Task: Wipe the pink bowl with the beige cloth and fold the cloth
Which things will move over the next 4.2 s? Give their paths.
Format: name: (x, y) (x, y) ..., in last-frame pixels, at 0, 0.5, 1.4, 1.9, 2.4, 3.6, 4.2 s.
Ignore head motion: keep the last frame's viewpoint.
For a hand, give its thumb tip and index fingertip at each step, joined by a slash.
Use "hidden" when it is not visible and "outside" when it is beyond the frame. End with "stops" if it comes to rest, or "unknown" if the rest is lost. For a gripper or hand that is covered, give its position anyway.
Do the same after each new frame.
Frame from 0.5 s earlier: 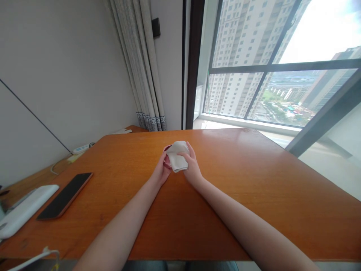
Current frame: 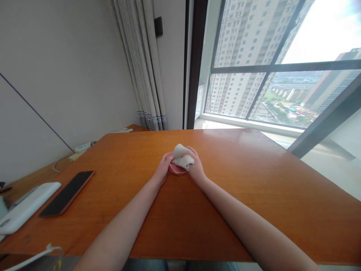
pink bowl: hidden hidden (178, 162) (178, 165) (183, 165) (170, 152) (177, 154)

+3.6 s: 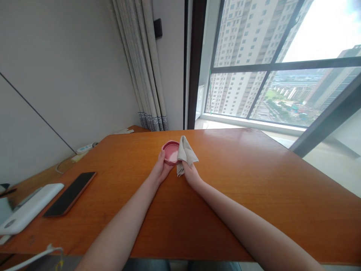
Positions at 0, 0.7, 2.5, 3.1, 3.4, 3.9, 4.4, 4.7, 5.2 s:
pink bowl: (171, 153) (177, 154) (168, 153) (178, 161) (175, 158) (179, 163) (181, 166) (165, 153) (181, 158)
beige cloth: (186, 154) hidden (183, 160) (190, 155) (190, 155) (191, 155) (191, 153) (184, 162) (179, 173)
left hand: (165, 150)/(169, 146) (171, 152)/(175, 148) (163, 150)/(165, 146) (169, 153)/(171, 151) (168, 151)/(172, 150) (168, 152)/(175, 152) (173, 153)/(178, 154) (154, 150)/(164, 147) (170, 151)/(178, 148)

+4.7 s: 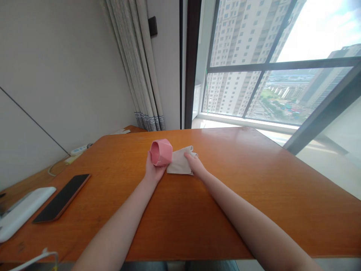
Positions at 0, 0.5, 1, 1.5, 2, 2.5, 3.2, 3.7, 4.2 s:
pink bowl: (161, 153) (177, 157) (231, 146) (237, 150) stops
beige cloth: (180, 162) (175, 173) (175, 173) (175, 173) (175, 173) (179, 171) (216, 184) (183, 169) (175, 164)
left hand: (150, 150)/(160, 147) (167, 151)/(175, 148) (184, 175)/(186, 167) (184, 174)/(186, 168) (183, 173)/(186, 168) (167, 157)/(169, 155) (180, 166)/(183, 164) (183, 168)/(185, 168) (152, 157)/(149, 155)
right hand: (184, 154)/(182, 155) (184, 154)/(184, 143) (239, 144)/(241, 140) (248, 149)/(247, 147) (250, 147)/(261, 140) (168, 178)/(168, 173) (221, 175)/(224, 168) (194, 165)/(192, 158) (198, 160)/(199, 154)

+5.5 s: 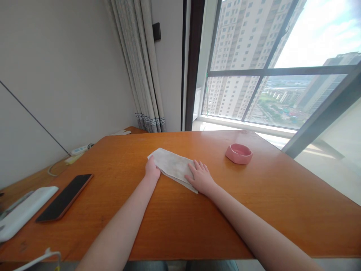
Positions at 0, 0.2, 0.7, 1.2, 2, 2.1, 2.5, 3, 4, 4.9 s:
beige cloth: (175, 168) (183, 170) (184, 170) (185, 170) (224, 178) (236, 179) (252, 182) (263, 185) stops
left hand: (155, 155)/(155, 151) (175, 160)/(174, 150) (192, 177)/(199, 167) (199, 184)/(203, 170) (180, 166)/(182, 165) (181, 167)/(183, 166) (182, 169)/(184, 167) (179, 166)/(182, 164) (183, 169)/(186, 168) (184, 167)/(187, 162)
right hand: (185, 175)/(188, 166) (184, 174)/(185, 164) (191, 174)/(193, 161) (197, 174)/(199, 160) (209, 175)/(210, 168) (222, 177)/(221, 171) (236, 173)/(236, 172) (221, 161)/(226, 162) (183, 167)/(179, 164) (229, 154)/(231, 154)

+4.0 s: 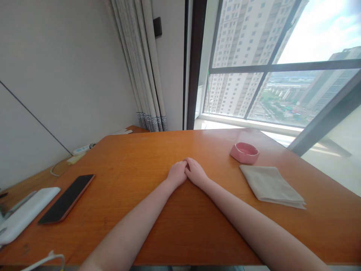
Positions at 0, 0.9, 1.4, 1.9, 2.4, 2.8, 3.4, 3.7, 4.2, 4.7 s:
pink bowl: (245, 153) (243, 150) (180, 163) (120, 158) stops
beige cloth: (271, 185) (271, 185) (271, 185) (271, 185) (218, 179) (188, 176) (102, 193) (104, 195) stops
left hand: (186, 169)/(190, 167) (187, 166)/(190, 161) (179, 177)/(177, 172) (128, 161)/(123, 158) (138, 157)/(132, 150) (191, 190)/(191, 177) (106, 199)/(107, 191) (130, 181)/(128, 180) (185, 159)/(182, 153) (185, 160)/(182, 154)
right hand: (186, 167)/(182, 163) (234, 153)/(236, 153) (181, 174)/(179, 170) (193, 164)/(190, 158) unknown

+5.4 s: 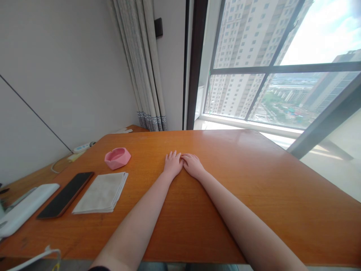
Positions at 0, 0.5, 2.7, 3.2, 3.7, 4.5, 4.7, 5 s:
pink bowl: (118, 158) hidden (183, 164) (183, 164) (181, 159) (175, 154) stops
beige cloth: (103, 192) (103, 192) (137, 170) (188, 148) (185, 164) (179, 168) (182, 171) (182, 166)

